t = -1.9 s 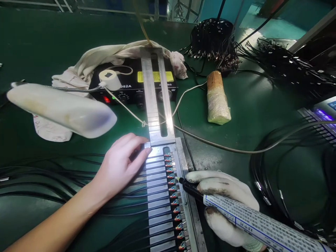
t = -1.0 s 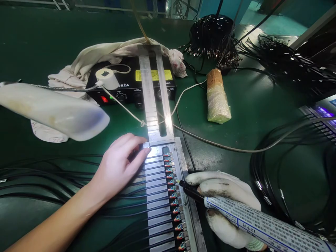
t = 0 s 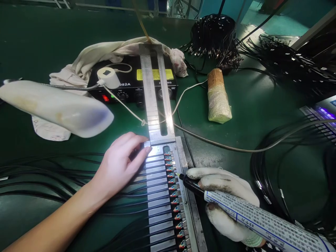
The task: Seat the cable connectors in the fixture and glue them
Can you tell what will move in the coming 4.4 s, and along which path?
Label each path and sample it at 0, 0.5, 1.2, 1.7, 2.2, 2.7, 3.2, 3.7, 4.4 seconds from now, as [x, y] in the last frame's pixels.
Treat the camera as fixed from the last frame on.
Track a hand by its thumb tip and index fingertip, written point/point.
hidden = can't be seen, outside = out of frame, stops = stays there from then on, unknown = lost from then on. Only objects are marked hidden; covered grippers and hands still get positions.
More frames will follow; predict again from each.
glue syringe with printed label and black tip: [247, 216] [250, 229] [254, 231] [252, 228] [251, 226] [263, 243] [255, 238] [258, 242] [256, 240]
right hand: [205, 205]/[200, 190] [209, 209]/[202, 201] [212, 212]/[202, 203] [209, 208]/[201, 199] [208, 210]/[201, 199] [214, 229]/[209, 211] [211, 217]/[205, 208] [216, 220]/[207, 213] [214, 220]/[204, 206]

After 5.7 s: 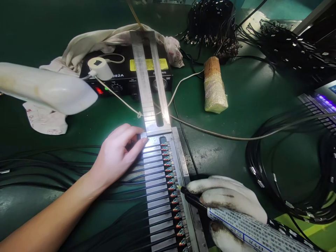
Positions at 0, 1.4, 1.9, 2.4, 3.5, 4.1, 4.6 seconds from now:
glue syringe with printed label and black tip: [251, 232] [258, 245] [254, 242] [256, 245] [254, 239] outside outside
right hand: [212, 223]/[204, 207] [219, 244]/[207, 214] [215, 237]/[206, 212] [215, 235]/[205, 213] [210, 228]/[203, 207] [220, 251]/[208, 223] outside/[210, 228]

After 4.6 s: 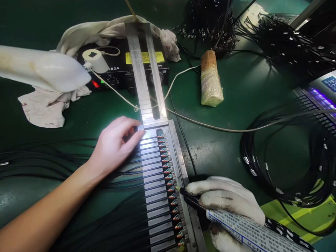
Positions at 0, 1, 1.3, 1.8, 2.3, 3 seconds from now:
glue syringe with printed label and black tip: [249, 235] [253, 238] [252, 251] [251, 249] [251, 247] [252, 246]
right hand: [210, 229]/[202, 209] [219, 238]/[209, 211] [215, 250]/[204, 218] [213, 249]/[204, 218] [219, 242]/[206, 221] [224, 231]/[203, 216]

